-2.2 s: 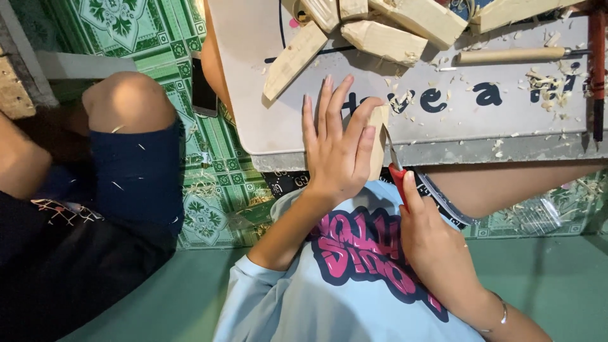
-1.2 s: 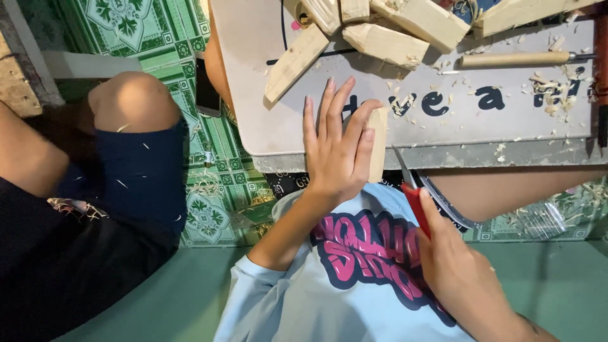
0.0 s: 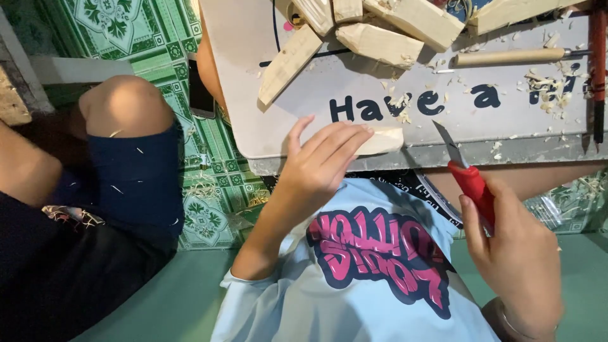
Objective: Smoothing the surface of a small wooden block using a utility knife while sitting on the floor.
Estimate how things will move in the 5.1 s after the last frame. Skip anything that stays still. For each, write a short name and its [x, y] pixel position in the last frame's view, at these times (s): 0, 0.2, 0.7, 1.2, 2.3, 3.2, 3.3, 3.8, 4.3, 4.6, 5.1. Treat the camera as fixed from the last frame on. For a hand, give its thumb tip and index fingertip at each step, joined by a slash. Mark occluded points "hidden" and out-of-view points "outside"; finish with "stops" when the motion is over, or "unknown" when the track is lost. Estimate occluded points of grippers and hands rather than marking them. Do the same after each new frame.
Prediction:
small tapered wooden block: [366, 141] [358, 134] [350, 120] [347, 119] [349, 119] stops
red utility knife: [472, 184] [455, 187] [420, 182] [393, 175] [392, 169] [396, 169] [396, 170] [397, 173] [401, 181] [401, 181] [395, 179]
left hand: [354, 155]/[368, 131] [344, 149]/[364, 125] [384, 156]/[346, 92] [378, 148]/[343, 96] [375, 147]/[344, 97] [371, 149]/[347, 93] [370, 149]/[347, 93] [372, 149]/[347, 93] [372, 150]/[348, 93] [374, 150]/[352, 93] [375, 148]/[353, 95]
right hand: [472, 200]/[487, 181] [456, 211]/[469, 176] [419, 212]/[438, 163] [398, 207]/[403, 161] [403, 199]/[392, 157] [405, 195]/[393, 155] [405, 195]/[394, 156] [408, 198]/[395, 160] [409, 203]/[398, 169] [406, 202]/[395, 166] [398, 200]/[395, 164]

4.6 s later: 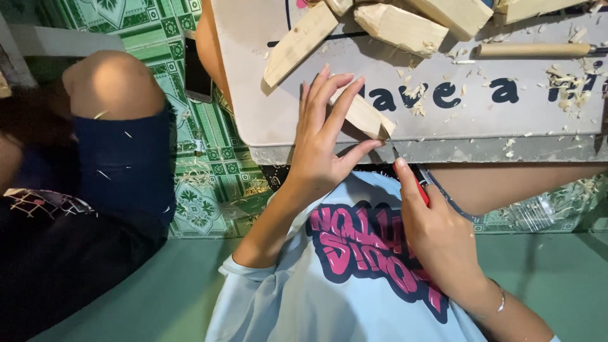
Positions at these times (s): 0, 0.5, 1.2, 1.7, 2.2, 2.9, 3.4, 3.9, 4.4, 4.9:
small tapered wooden block: [362, 112] [362, 112] [360, 112] [360, 111] [359, 111] [359, 127] [361, 130] [362, 133] [368, 140] [388, 141]
red utility knife: [409, 178] [401, 175] [407, 177] [410, 180] [418, 195] [456, 177] [450, 173] [451, 177] [450, 172] [441, 172]
left hand: [382, 145]/[363, 82] [384, 143]/[364, 84] [379, 142]/[364, 84] [381, 142]/[364, 84] [383, 144]/[362, 83] [358, 141]/[358, 110] [355, 145]/[357, 119] [361, 144]/[355, 118] [370, 155]/[349, 111] [389, 155]/[365, 98]
right hand: [412, 199]/[403, 162] [403, 196]/[403, 160] [408, 196]/[399, 160] [411, 200]/[402, 163] [414, 228]/[415, 178] [454, 202]/[474, 147] [445, 196]/[469, 143] [448, 199]/[468, 153] [449, 194]/[464, 160] [433, 192]/[452, 156]

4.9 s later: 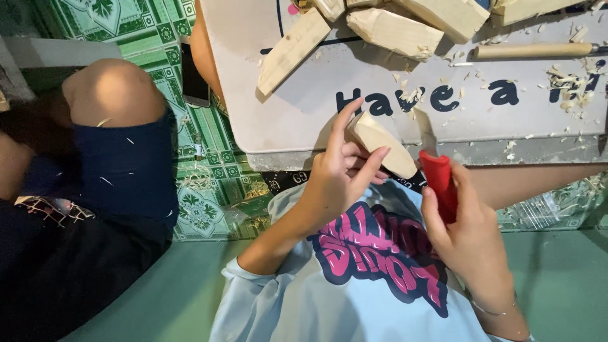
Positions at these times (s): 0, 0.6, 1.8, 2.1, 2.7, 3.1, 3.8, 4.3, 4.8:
small tapered wooden block: [383, 145] [385, 138] [392, 136] [394, 131] [397, 130] stops
red utility knife: [437, 176] [435, 177] [469, 182] [453, 181] [410, 172] [411, 172] [414, 175] [418, 176] [423, 177]
left hand: [384, 159]/[359, 103] [400, 164]/[343, 114] [363, 136]/[367, 107] [360, 140]/[360, 108] [357, 140]/[361, 111] stops
right hand: [428, 196]/[448, 159] [435, 199]/[449, 147] [473, 197]/[482, 155] [448, 181]/[465, 163] [418, 181]/[434, 164] [422, 182]/[450, 191] [428, 185]/[457, 193] [431, 182]/[462, 191] [438, 189]/[468, 198]

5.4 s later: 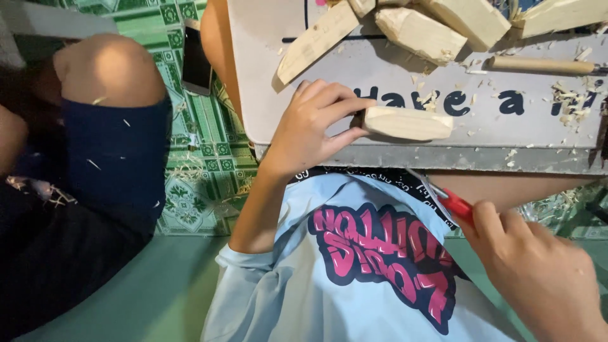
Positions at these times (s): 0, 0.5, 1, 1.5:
small tapered wooden block: [408, 123] [403, 128] [387, 136] [366, 136]
red utility knife: [459, 207] [510, 152] [524, 114] [532, 119]
left hand: [366, 133]/[373, 101] [371, 145]/[377, 106] [364, 135]/[369, 105] [358, 126]/[365, 101]
right hand: [471, 222]/[503, 228] [493, 163]/[499, 148] [472, 137]/[509, 98] [481, 137]/[508, 111]

